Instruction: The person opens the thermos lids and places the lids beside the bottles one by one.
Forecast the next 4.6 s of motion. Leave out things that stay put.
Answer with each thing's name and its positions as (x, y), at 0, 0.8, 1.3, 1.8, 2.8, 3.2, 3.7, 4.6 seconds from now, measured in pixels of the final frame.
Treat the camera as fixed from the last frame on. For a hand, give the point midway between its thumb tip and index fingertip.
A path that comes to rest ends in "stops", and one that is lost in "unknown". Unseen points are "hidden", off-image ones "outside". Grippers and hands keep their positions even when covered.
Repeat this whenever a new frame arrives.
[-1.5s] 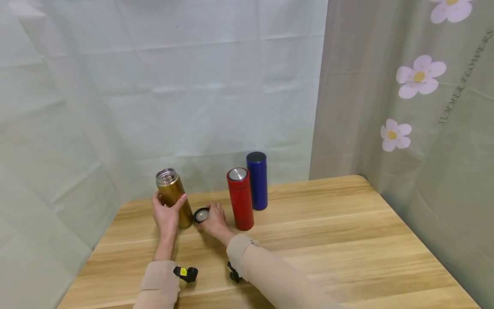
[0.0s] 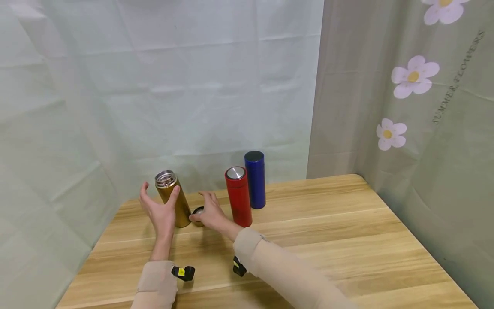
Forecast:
left hand: (152, 184) (165, 169) (188, 167) (207, 166) (231, 168) stops
right hand: (185, 205) (182, 200) (200, 191) (227, 180) (260, 181) (262, 182) (264, 183) (249, 187)

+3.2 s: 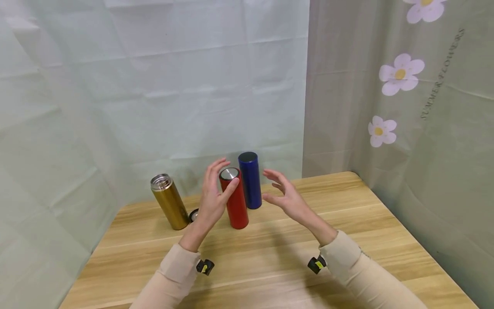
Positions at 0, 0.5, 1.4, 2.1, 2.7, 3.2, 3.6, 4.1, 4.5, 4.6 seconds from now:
red thermos bottle: (235, 203) (235, 203) (235, 203) (235, 203) (237, 203) (237, 203) (238, 203) (247, 200) (256, 200) (257, 201)
red thermos lid: (230, 176) (230, 176) (230, 176) (230, 176) (230, 176) (230, 175) (233, 177) (245, 171) (252, 170) (253, 170)
left hand: (226, 171) (223, 169) (223, 171) (222, 172) (223, 173) (223, 172) (222, 170) (228, 166) (236, 166) (236, 166)
right hand: (255, 183) (257, 184) (243, 188) (232, 191) (226, 197) (224, 199) (226, 199) (236, 195) (243, 195) (244, 195)

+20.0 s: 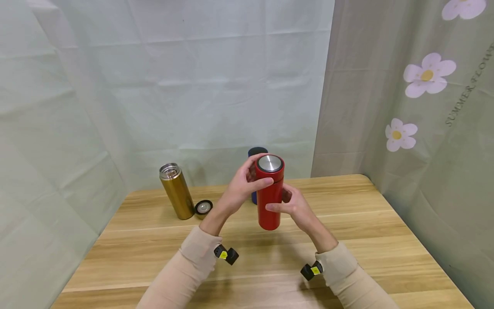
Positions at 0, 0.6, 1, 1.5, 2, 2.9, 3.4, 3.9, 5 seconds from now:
red thermos bottle: (269, 201) (270, 201) (270, 201) (271, 199) (271, 199) (272, 198) (274, 197) (274, 195) (293, 181)
red thermos lid: (270, 167) (270, 167) (270, 166) (270, 166) (271, 165) (272, 163) (270, 162) (261, 155) (261, 164)
left hand: (262, 167) (262, 167) (263, 167) (263, 166) (260, 164) (262, 162) (259, 160) (250, 153) (253, 160)
right hand: (259, 195) (259, 195) (258, 195) (260, 193) (258, 193) (260, 190) (259, 190) (261, 188) (282, 175)

